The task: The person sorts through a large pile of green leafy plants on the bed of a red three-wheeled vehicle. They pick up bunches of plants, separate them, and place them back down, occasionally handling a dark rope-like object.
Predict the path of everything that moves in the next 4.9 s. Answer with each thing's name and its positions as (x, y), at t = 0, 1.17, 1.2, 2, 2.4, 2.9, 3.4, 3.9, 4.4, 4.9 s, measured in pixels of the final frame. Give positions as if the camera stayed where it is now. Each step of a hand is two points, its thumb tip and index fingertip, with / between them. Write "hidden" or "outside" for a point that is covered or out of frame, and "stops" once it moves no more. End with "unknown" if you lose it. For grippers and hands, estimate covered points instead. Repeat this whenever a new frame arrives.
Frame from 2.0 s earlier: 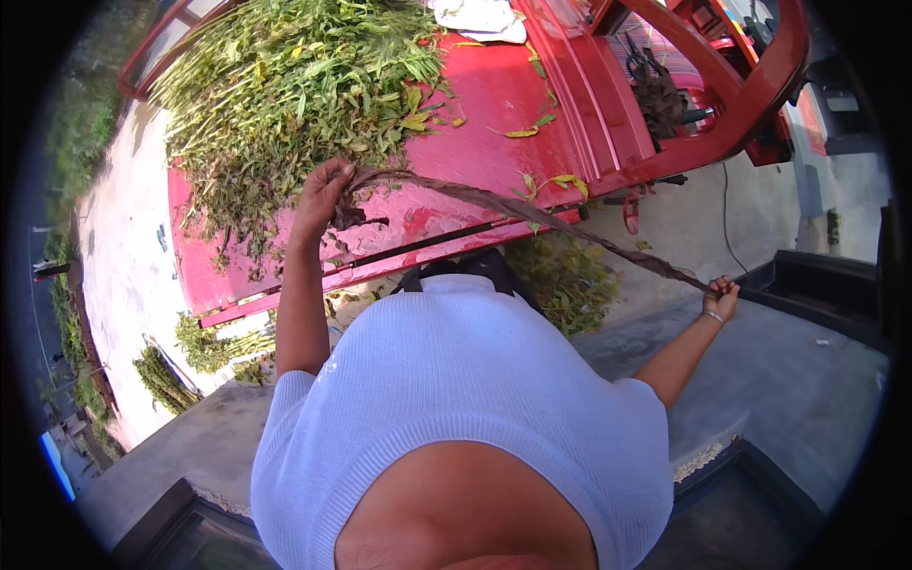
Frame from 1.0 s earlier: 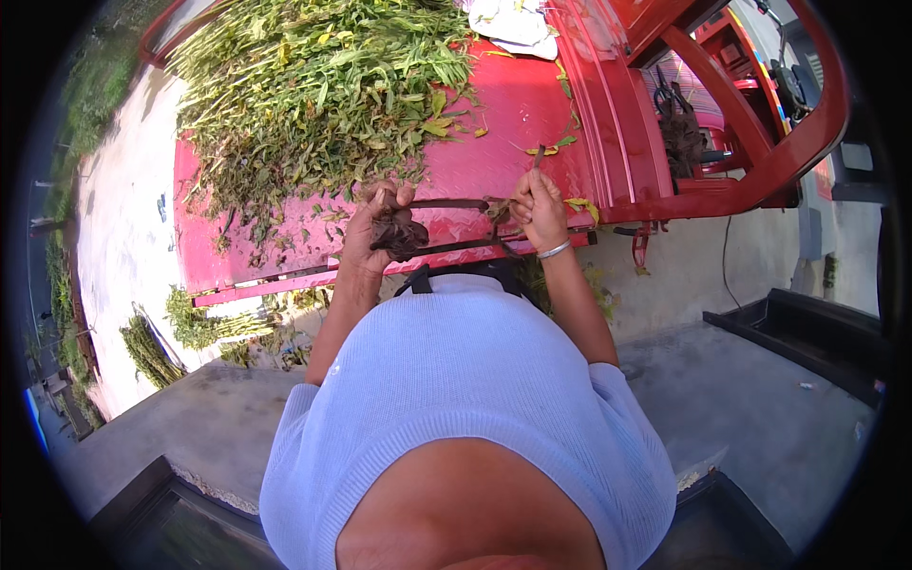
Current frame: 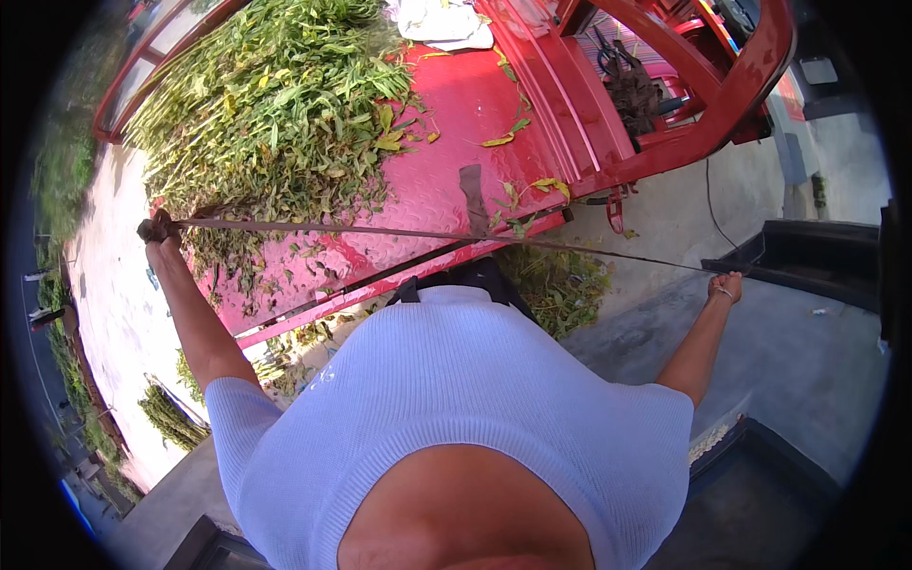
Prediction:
bunched brown cloth: (157, 228) (218, 263) (229, 276) (341, 321) (452, 222) (453, 257) (325, 288) (327, 276) (365, 255) (322, 185)
thin brown cloth strip: (613, 255) (637, 253) (625, 259) hidden hidden hidden (529, 192) (445, 94) (462, 106) (462, 106)
left hand: (150, 217)/(150, 226) (198, 241)/(176, 240) (210, 250)/(189, 250) (330, 299)/(331, 301) (452, 231)/(449, 196) (450, 227)/(456, 239) (297, 258)/(315, 283) (305, 264)/(307, 260) (350, 222)/(361, 187) (305, 151)/(306, 130)
right hand: (739, 268)/(733, 273) (665, 271)/(662, 275) (652, 282)/(651, 284) (490, 208)/(498, 203) (483, 225)/(483, 223) (549, 182)/(539, 192) (554, 153)/(548, 157) (475, 39)/(484, 42) (445, 205)/(439, 167) (506, 170)/(508, 186)

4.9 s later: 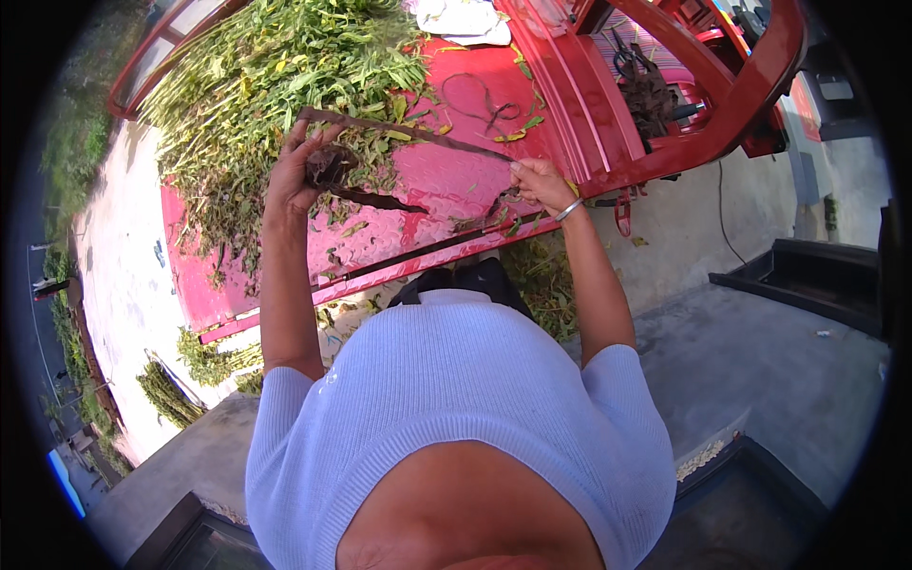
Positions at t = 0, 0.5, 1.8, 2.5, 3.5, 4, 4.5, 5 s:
bunched brown cloth: (329, 167) (385, 227) (357, 205) (487, 183) (508, 194) (496, 189) (452, 186) (460, 205)
wider brown cloth strip: (449, 142) (544, 128) (557, 131) stops
left hand: (314, 131)/(317, 112) (364, 195)/(376, 190) (365, 181)/(368, 184) (451, 154)/(476, 159) (439, 192)/(441, 187) (395, 157)/(401, 157) (417, 163)/(428, 168) (424, 168)/(458, 181)
right hand: (514, 164)/(516, 180) (478, 161)/(480, 133) (731, 277)/(721, 282) (506, 200)/(499, 185) (588, 175)/(576, 185) (570, 179)/(562, 189) (495, 205)/(494, 198) (477, 207)/(474, 219)

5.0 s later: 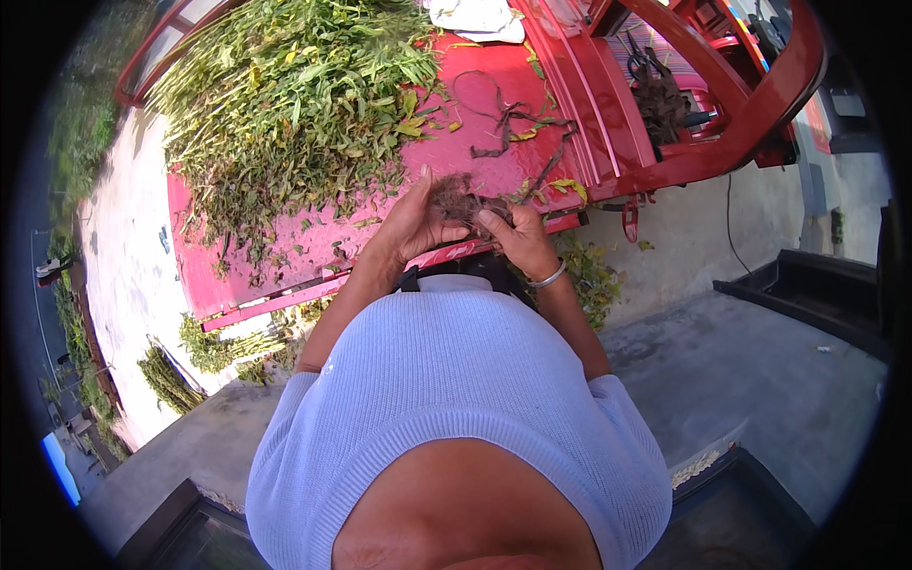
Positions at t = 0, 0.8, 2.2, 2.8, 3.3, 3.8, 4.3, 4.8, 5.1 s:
bunched brown cloth: (467, 205) (519, 200) (494, 205) (494, 199) (490, 201) (502, 201) (486, 212) (493, 223) (499, 228)
left hand: (432, 167)/(466, 181) (477, 206)/(476, 194) (464, 209)/(464, 208) (469, 215)/(468, 211) (469, 210)/(464, 206) (467, 204)/(469, 204) (465, 204)/(467, 201) (474, 213)/(476, 207) (470, 217)/(473, 213)
right hand: (484, 208)/(481, 220) (570, 175)/(570, 187) (500, 206)/(505, 202) (490, 211)/(500, 205) (490, 216)/(486, 205) (509, 202)/(515, 197) (489, 215)/(496, 213) (491, 211)/(489, 214) (507, 200)/(508, 200)

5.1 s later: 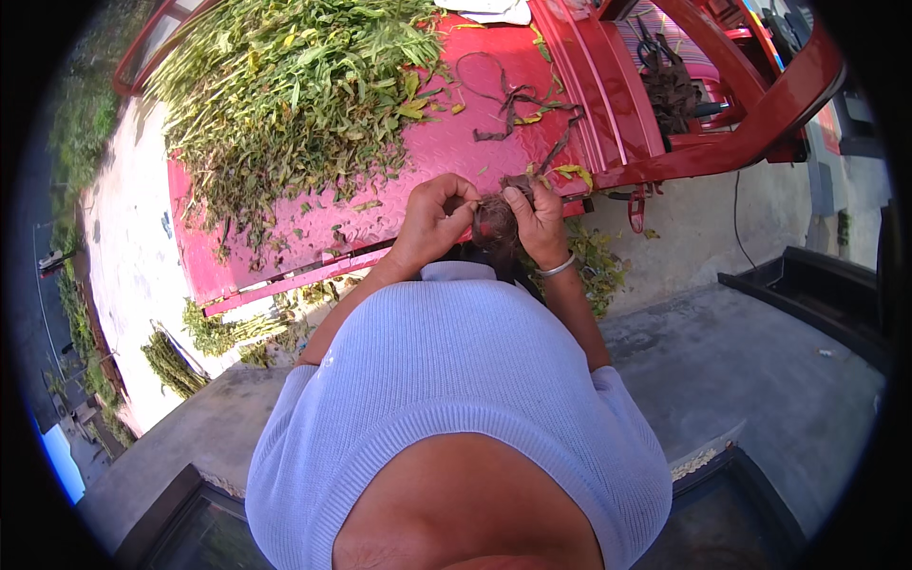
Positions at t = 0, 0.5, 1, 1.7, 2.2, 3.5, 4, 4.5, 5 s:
bunched brown cloth: (499, 217) (503, 195) (492, 200) (507, 196) (497, 202) (493, 201) (482, 188) (488, 193) (481, 212)
left hand: (468, 205)/(471, 201) (468, 197)/(472, 198) (460, 198)/(468, 196) (458, 210)/(461, 210) (459, 211)/(464, 213) (453, 216)/(454, 207) (458, 209)/(458, 201) (454, 202)/(452, 203) (464, 214)/(462, 214)
right hand: (507, 188)/(508, 188) (493, 207)/(502, 202) (494, 204)/(499, 202) (524, 183)/(532, 177) (496, 220)/(502, 209) (516, 192)/(523, 183) (479, 205)/(487, 199) (493, 192)/(503, 192) (489, 194)/(486, 199)

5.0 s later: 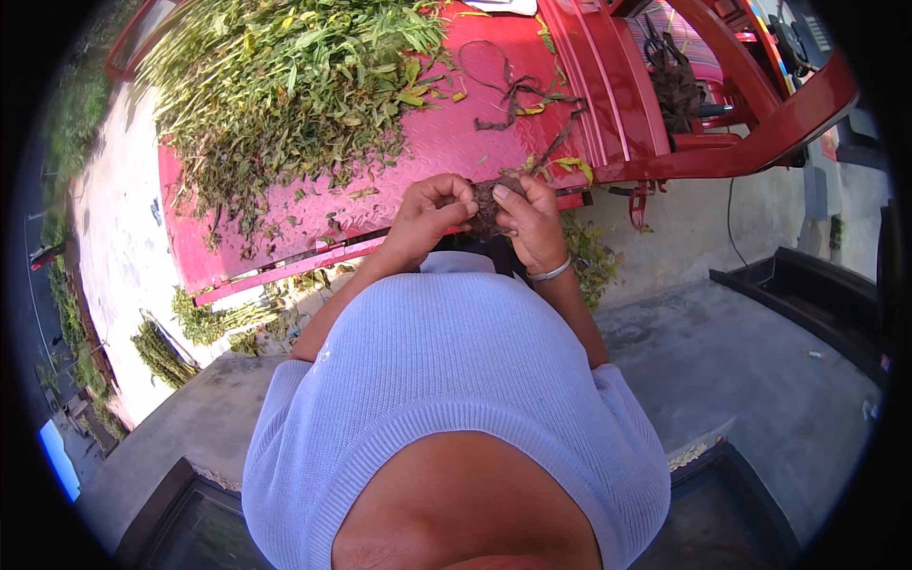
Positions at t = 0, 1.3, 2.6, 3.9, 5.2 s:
bunched brown cloth: (490, 204) (496, 181) (488, 193) (483, 198) (478, 195)
left hand: (472, 206)/(470, 205) (480, 205)/(482, 192) (467, 222)/(475, 207) (457, 196)/(460, 195) (444, 193)/(446, 187)
right hand: (499, 186)/(496, 191) (496, 194)/(509, 191) (497, 195)/(506, 193) (498, 191)/(495, 188) (487, 201)/(485, 192)

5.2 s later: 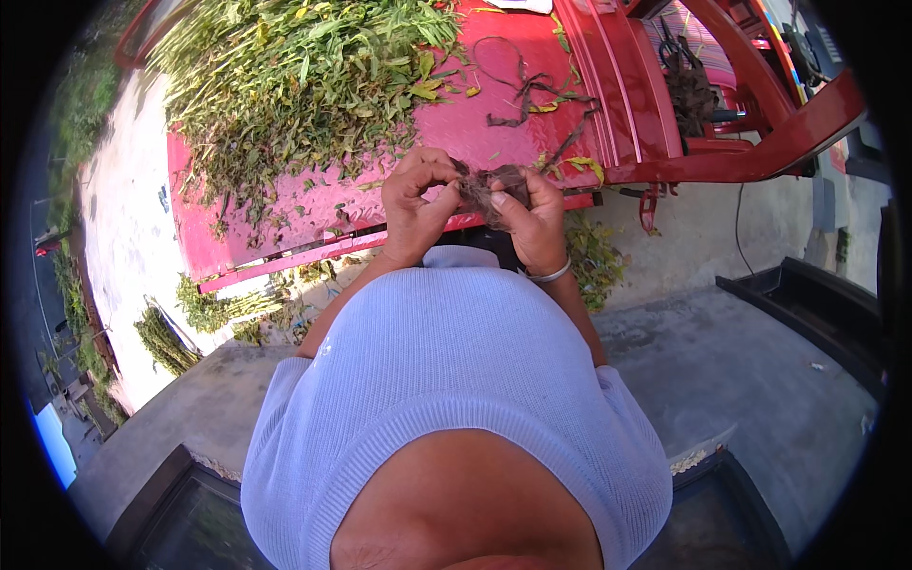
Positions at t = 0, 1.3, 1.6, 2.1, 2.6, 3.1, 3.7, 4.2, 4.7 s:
left hand: (456, 187)/(457, 181) (471, 200)/(469, 192) (461, 195)/(456, 186) (464, 202)/(465, 197) (458, 192)/(457, 191) (468, 199)/(466, 197) (470, 201)/(470, 198) (463, 198)/(464, 196) (471, 203)/(474, 198)
right hand: (498, 197)/(497, 187) (488, 200)/(493, 187) (494, 200)/(496, 194) (500, 195)/(494, 190) (503, 197)/(501, 189) (493, 197)/(497, 194) (490, 201)/(496, 199) (490, 203)/(485, 194) (519, 169)/(517, 188)

